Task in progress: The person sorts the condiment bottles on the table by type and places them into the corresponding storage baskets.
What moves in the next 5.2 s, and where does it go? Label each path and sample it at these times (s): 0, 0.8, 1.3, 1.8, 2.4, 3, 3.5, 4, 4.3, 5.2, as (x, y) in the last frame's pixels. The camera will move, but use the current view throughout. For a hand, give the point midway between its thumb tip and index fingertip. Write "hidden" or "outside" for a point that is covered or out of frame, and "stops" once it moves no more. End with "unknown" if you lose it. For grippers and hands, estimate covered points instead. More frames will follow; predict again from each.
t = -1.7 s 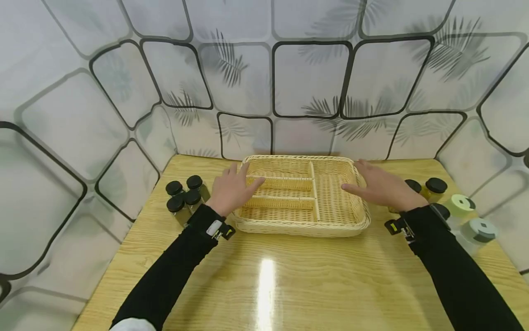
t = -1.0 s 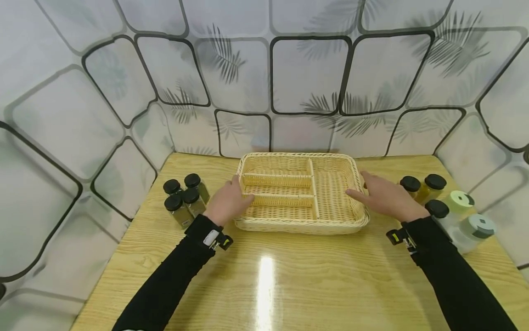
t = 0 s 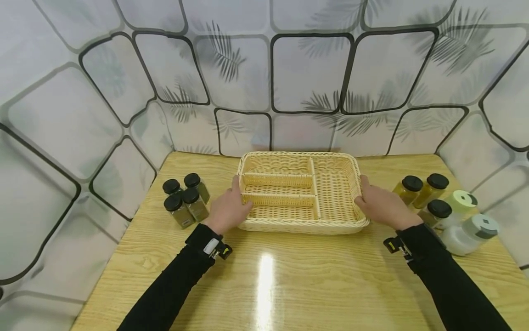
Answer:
woven divided basket: (302, 192) (302, 192) (301, 191) (301, 191) (301, 192) (302, 198) (303, 202) (303, 206) stops
left hand: (244, 188) (243, 188) (240, 186) (239, 186) (238, 188) (238, 193) (238, 198) (237, 202) stops
right hand: (358, 186) (357, 188) (357, 188) (359, 185) (358, 187) (361, 194) (363, 199) (364, 203) stops

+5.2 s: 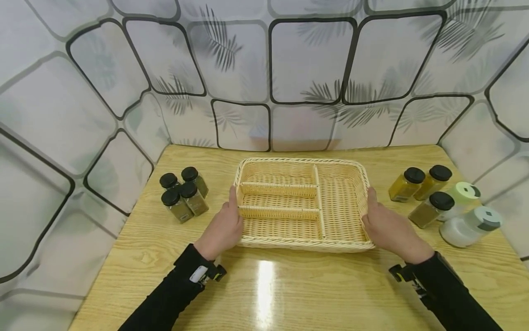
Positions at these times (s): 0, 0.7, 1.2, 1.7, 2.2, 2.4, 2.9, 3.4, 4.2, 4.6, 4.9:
left hand: (236, 199) (236, 199) (236, 199) (237, 199) (238, 197) (239, 197) (228, 192) (207, 186) (193, 186) (194, 186) (198, 185)

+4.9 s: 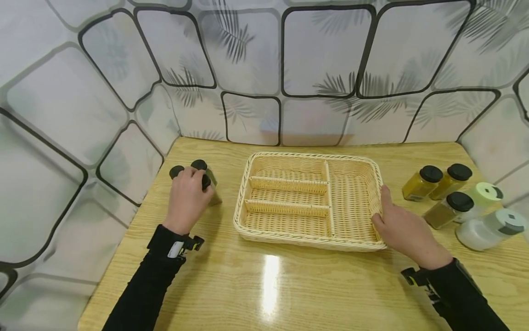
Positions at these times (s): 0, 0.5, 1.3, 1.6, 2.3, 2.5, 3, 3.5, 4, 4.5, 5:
small black-lidded brown spice jar: (210, 189) (214, 179) (244, 156) (267, 151) (299, 155) (305, 159) (304, 161) (287, 162) (274, 163) (268, 164) (268, 165)
left hand: (207, 179) (211, 168) (244, 144) (268, 139) (300, 146) (306, 149) (304, 154) (289, 154) (276, 152) (269, 157) (269, 156)

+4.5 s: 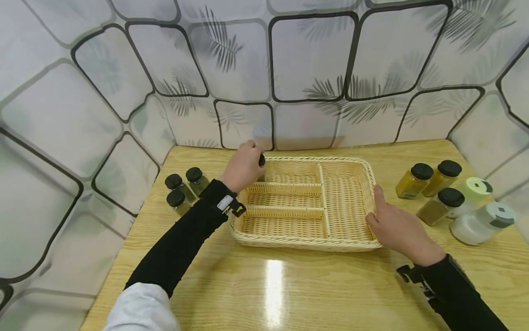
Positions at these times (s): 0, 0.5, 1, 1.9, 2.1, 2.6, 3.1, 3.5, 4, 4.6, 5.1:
small black-lidded labeled spice jar: (179, 202) (179, 202) (179, 202) (179, 202) (179, 202) (179, 202) (179, 202) (179, 202) (187, 205) (189, 205) (194, 200)
left hand: (262, 161) (262, 160) (263, 163) (254, 160) (247, 162) (226, 175) (198, 181) (188, 190) (186, 194) (186, 195) (190, 191)

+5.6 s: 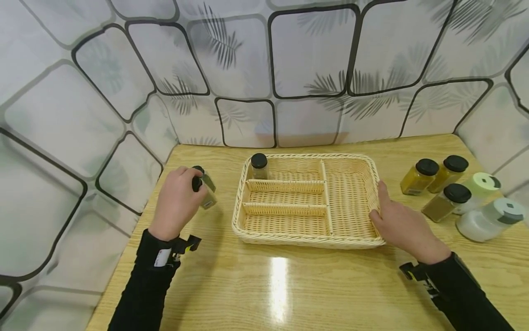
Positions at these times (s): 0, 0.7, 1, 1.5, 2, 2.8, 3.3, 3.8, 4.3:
small black-lidded labeled spice jar: (203, 193) (219, 173) (237, 167) (264, 160) (281, 159) (292, 168) stops
left hand: (203, 180) (223, 159) (240, 154) (264, 147) (280, 147) (289, 157) stops

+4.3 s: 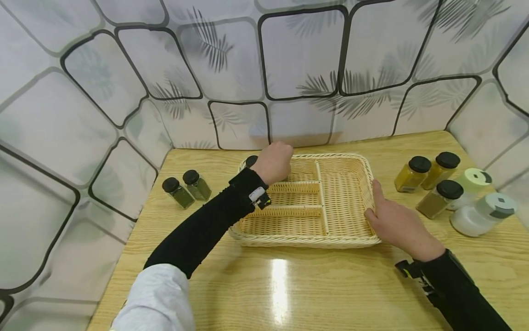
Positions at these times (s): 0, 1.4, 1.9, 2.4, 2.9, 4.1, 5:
left hand: (285, 162) (284, 162) (288, 165) (288, 164) (291, 160) (260, 159) (231, 185)

